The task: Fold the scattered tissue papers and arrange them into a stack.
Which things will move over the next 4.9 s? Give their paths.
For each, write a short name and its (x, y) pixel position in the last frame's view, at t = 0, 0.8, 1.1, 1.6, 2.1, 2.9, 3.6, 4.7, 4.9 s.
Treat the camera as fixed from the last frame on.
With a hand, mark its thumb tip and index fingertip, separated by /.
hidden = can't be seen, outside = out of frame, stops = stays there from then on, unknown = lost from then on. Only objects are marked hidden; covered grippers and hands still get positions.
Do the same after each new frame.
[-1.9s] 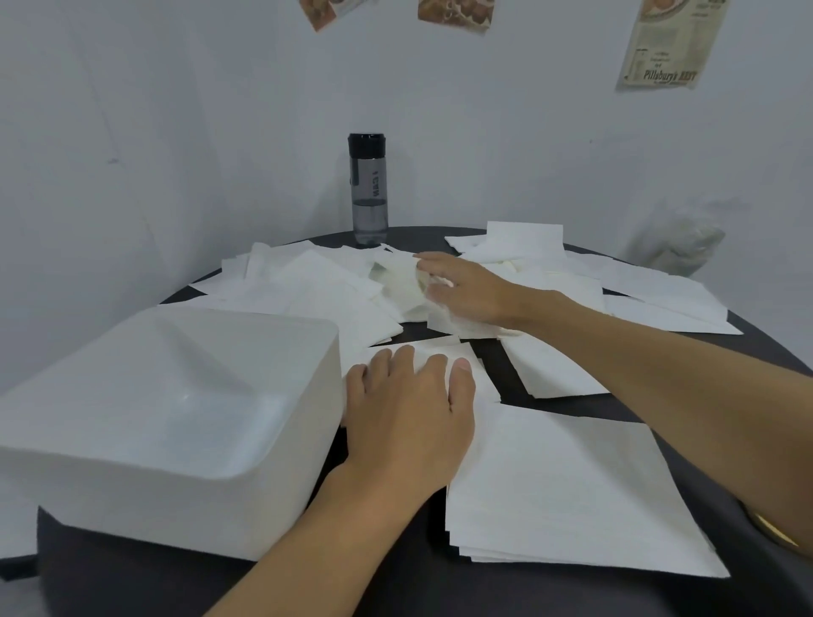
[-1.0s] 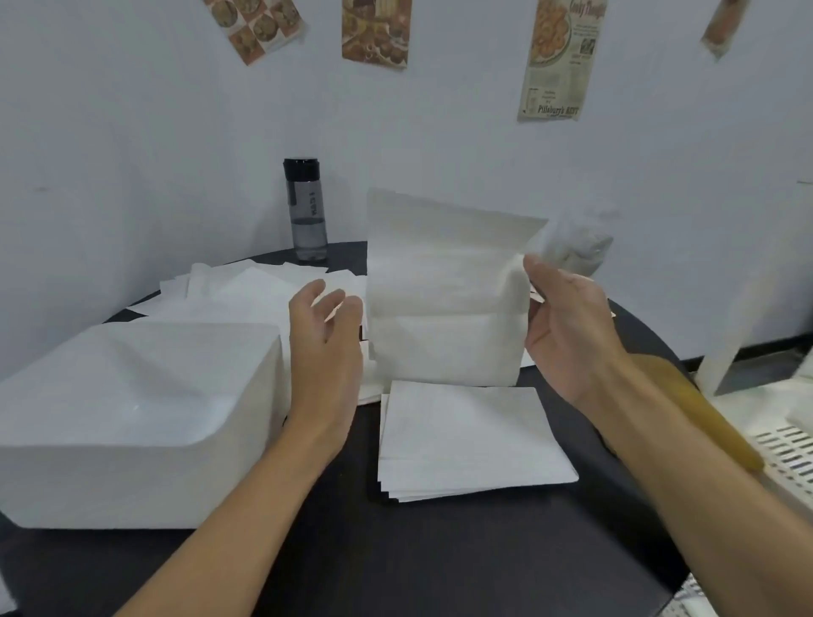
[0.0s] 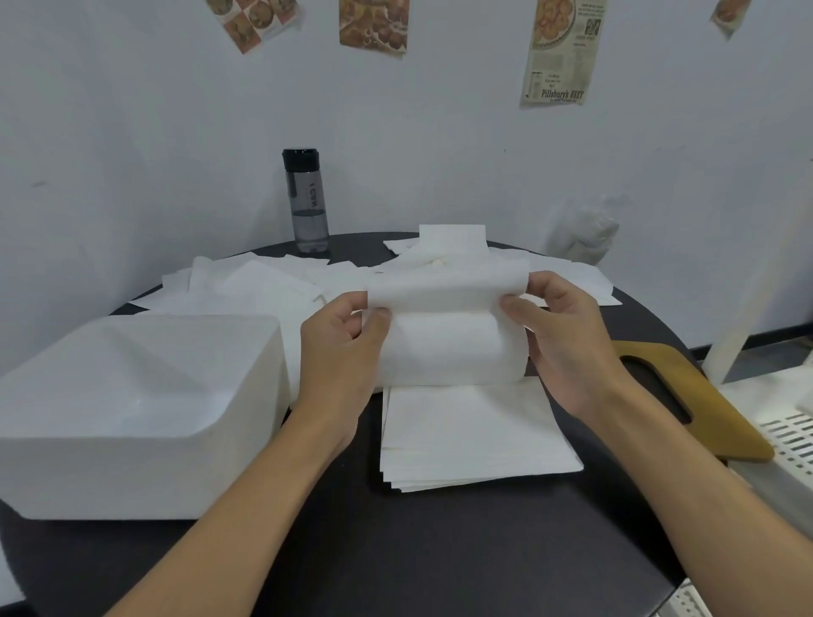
white creased tissue: (448, 321) (433, 329) (453, 335) (475, 416) stops
white tissue sheet: hidden hidden hidden (410, 309) (436, 312) (454, 329) (463, 314) (464, 326) (479, 335)
left hand: (383, 311)/(396, 299) (371, 310)/(379, 279) (366, 302)/(377, 273) (373, 306)/(378, 258) (380, 311)/(376, 254) (400, 311)/(399, 292) (403, 313)/(400, 281) (401, 308)/(396, 275) (416, 307)/(397, 270)
right hand: (503, 305)/(496, 287) (490, 310)/(494, 297) (515, 306)/(526, 317) (537, 361)/(560, 376) (479, 300)/(475, 289) (514, 311)/(510, 284) (530, 301)/(523, 276) (534, 295)/(530, 296) (543, 294)/(541, 298)

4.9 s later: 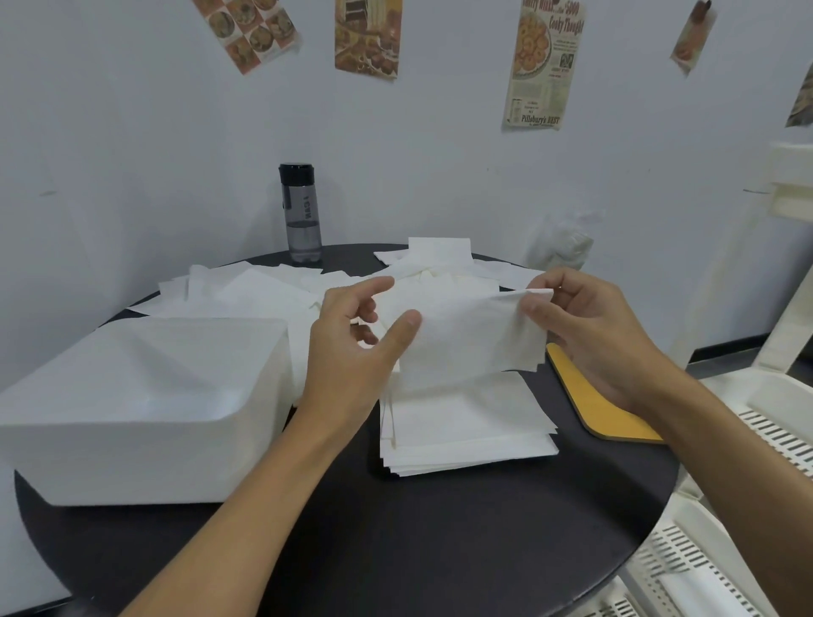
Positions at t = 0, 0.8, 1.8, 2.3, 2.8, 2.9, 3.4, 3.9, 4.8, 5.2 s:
white tissue sheet: (467, 337) (462, 393) (469, 415) stops
white tissue sheet: (493, 355) (493, 355) (493, 355) (464, 343) (468, 344) (468, 344) (476, 347) (459, 295) (496, 295) (510, 257)
white tissue sheet: hidden hidden hidden hidden hidden hidden hidden (437, 341) (410, 325) (426, 333)
left hand: (413, 311)/(396, 278) (401, 352)/(409, 347) (421, 343)/(419, 370) (408, 330)/(422, 359) (400, 326)/(421, 356) (398, 325)/(420, 355) (394, 325)/(418, 353) (422, 318)/(417, 290) (362, 329)/(381, 277) (369, 286)/(401, 293)
right hand: (524, 300)/(521, 304) (504, 357)/(500, 359) (474, 358)/(472, 343) (479, 354)/(473, 361) (499, 352)/(498, 360) (505, 353)/(503, 361) (520, 335)/(516, 340) (522, 270)/(511, 273) (551, 282)/(546, 284) (575, 261)/(566, 266)

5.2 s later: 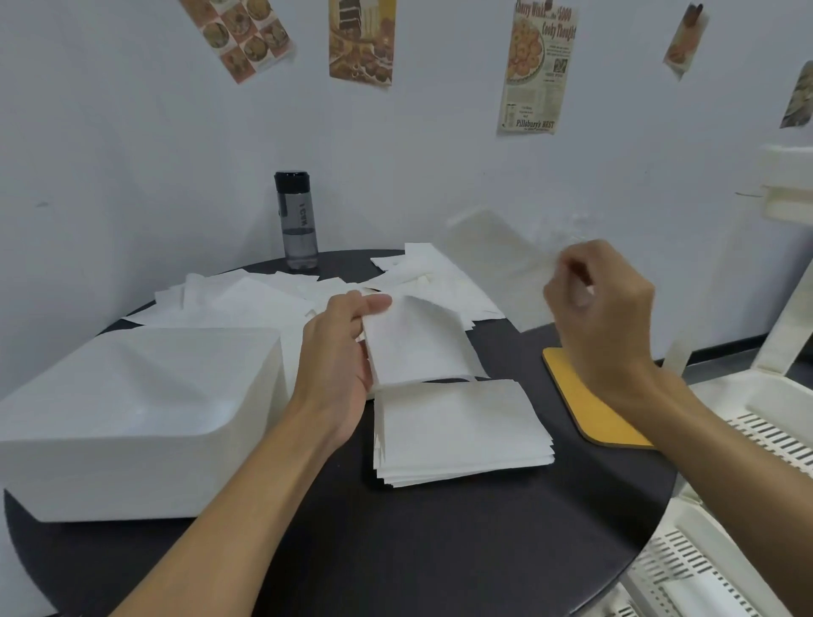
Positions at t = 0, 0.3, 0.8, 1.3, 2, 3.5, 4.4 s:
white tissue sheet: (502, 265) (425, 314) (446, 330) (461, 369) (457, 409) (464, 420) (464, 420)
white tissue sheet: (419, 341) (418, 352) (427, 374) (460, 374) (457, 416) hidden hidden
white folded tissue: (544, 309) (544, 309) (544, 309) (544, 309) (544, 309) (548, 315) (519, 297)
left hand: (362, 294)/(394, 301) (384, 290)/(390, 292) (396, 322)/(399, 288) (419, 350)/(398, 287) (411, 379)/(419, 343) (412, 347)/(409, 382) (401, 338)/(395, 374)
right hand: (568, 267)/(559, 271) (481, 336)/(468, 331) (478, 317)/(459, 310) (501, 350)/(507, 312) (490, 388)/(495, 350) (505, 334)/(517, 345) (530, 296)/(524, 310)

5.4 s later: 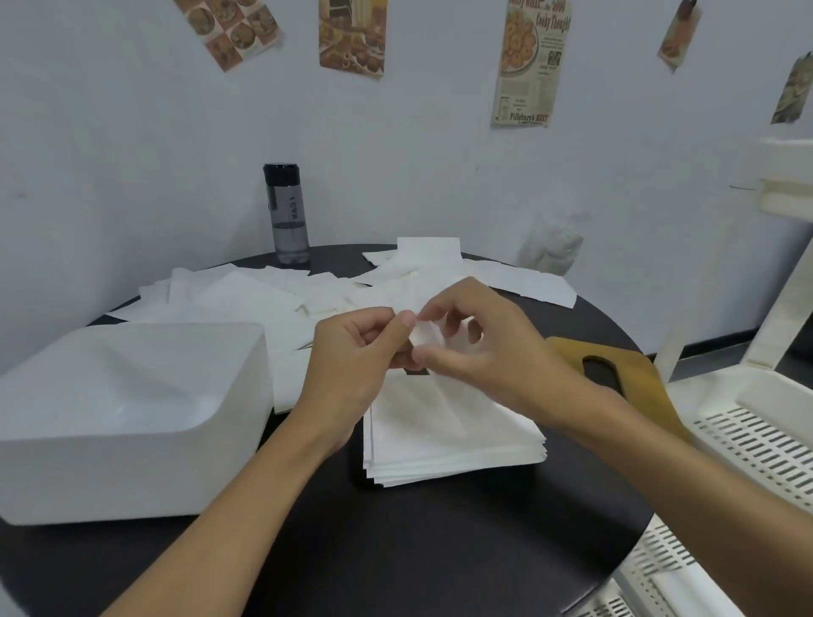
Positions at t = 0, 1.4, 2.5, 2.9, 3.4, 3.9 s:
white folded tissue: (445, 388) (442, 415) (451, 412) stops
white folded tissue: (292, 378) (292, 378) (292, 378) (292, 378) (363, 344) (375, 313)
left hand: (408, 313)/(413, 343) (419, 377)/(427, 370) (374, 344)/(378, 364) (368, 341)/(365, 390) (363, 340)/(361, 377) (357, 329)/(364, 326)
right hand: (414, 350)/(423, 325) (459, 433)/(453, 420) (435, 338)/(428, 350) (398, 335)/(389, 349) (392, 330)/(384, 356) (401, 314)/(401, 307)

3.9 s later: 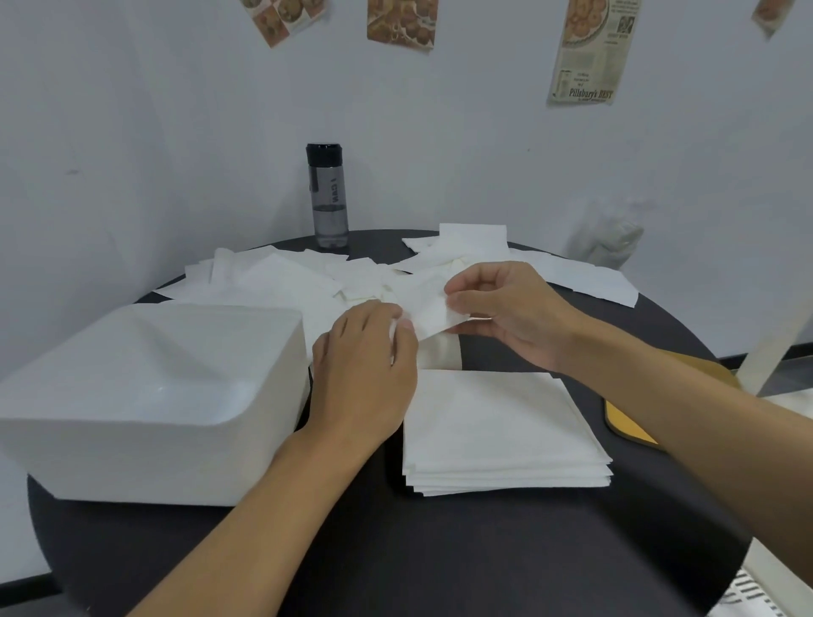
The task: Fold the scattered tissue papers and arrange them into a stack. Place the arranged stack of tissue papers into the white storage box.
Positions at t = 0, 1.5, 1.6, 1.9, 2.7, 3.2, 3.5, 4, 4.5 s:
white folded tissue: (422, 305) (534, 248) (553, 244) (567, 280) (526, 425) (511, 438) (512, 446) (529, 439) (541, 446)
stack of folded white tissues: (500, 434) (500, 434) (500, 434) (500, 434) (500, 434) (500, 434) (500, 435) (508, 424) (514, 422)
left hand: (399, 321)/(405, 317) (447, 238)/(422, 222) (464, 242)/(440, 244) (471, 274)/(436, 242) (440, 356)/(436, 315) (453, 392)/(456, 369) (489, 446)/(472, 385) (504, 451)/(487, 378) (492, 417)/(464, 345)
right hand: (447, 307)/(446, 298) (579, 248)/(603, 232) (591, 243)/(620, 227) (597, 264)/(618, 247) (523, 360)/(528, 360) (513, 387)/(511, 369) (508, 399)/(499, 373) (517, 391)/(516, 365) (525, 434)/(532, 400)

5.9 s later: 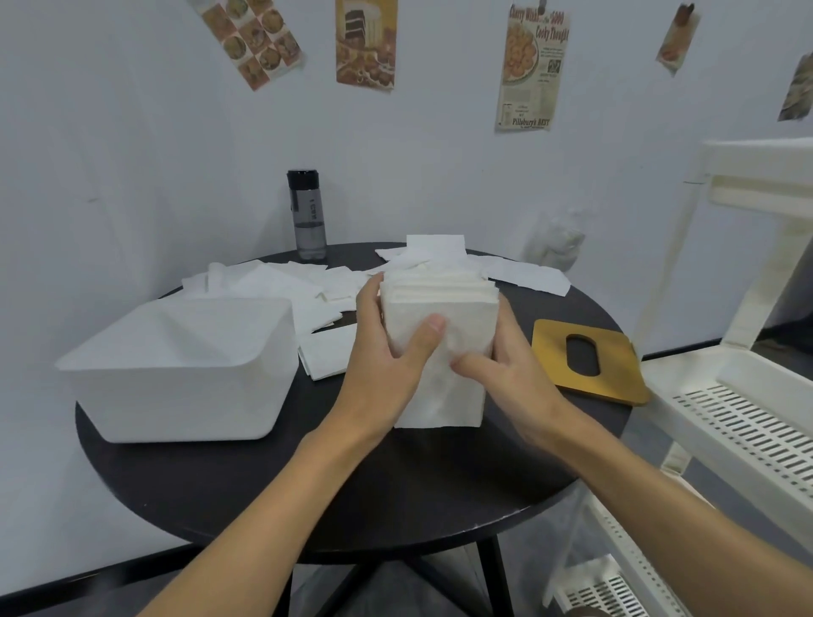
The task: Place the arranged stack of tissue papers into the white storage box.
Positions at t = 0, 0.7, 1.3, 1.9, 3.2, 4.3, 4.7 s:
stack of folded white tissues: (440, 351) (441, 354) (440, 355) (435, 360) (446, 373) (323, 277) (189, 308)
left hand: (442, 311)/(399, 267) (432, 296)/(424, 266) (428, 303)/(394, 261) (439, 341)/(409, 299) (415, 356)/(411, 319) (277, 244)/(236, 177) (142, 273)/(119, 240)
right hand: (454, 358)/(466, 282) (454, 308)/(458, 270) (456, 314)/(473, 260) (446, 319)/(426, 274) (478, 361)/(471, 312) (370, 264)/(364, 236) (222, 287)/(222, 278)

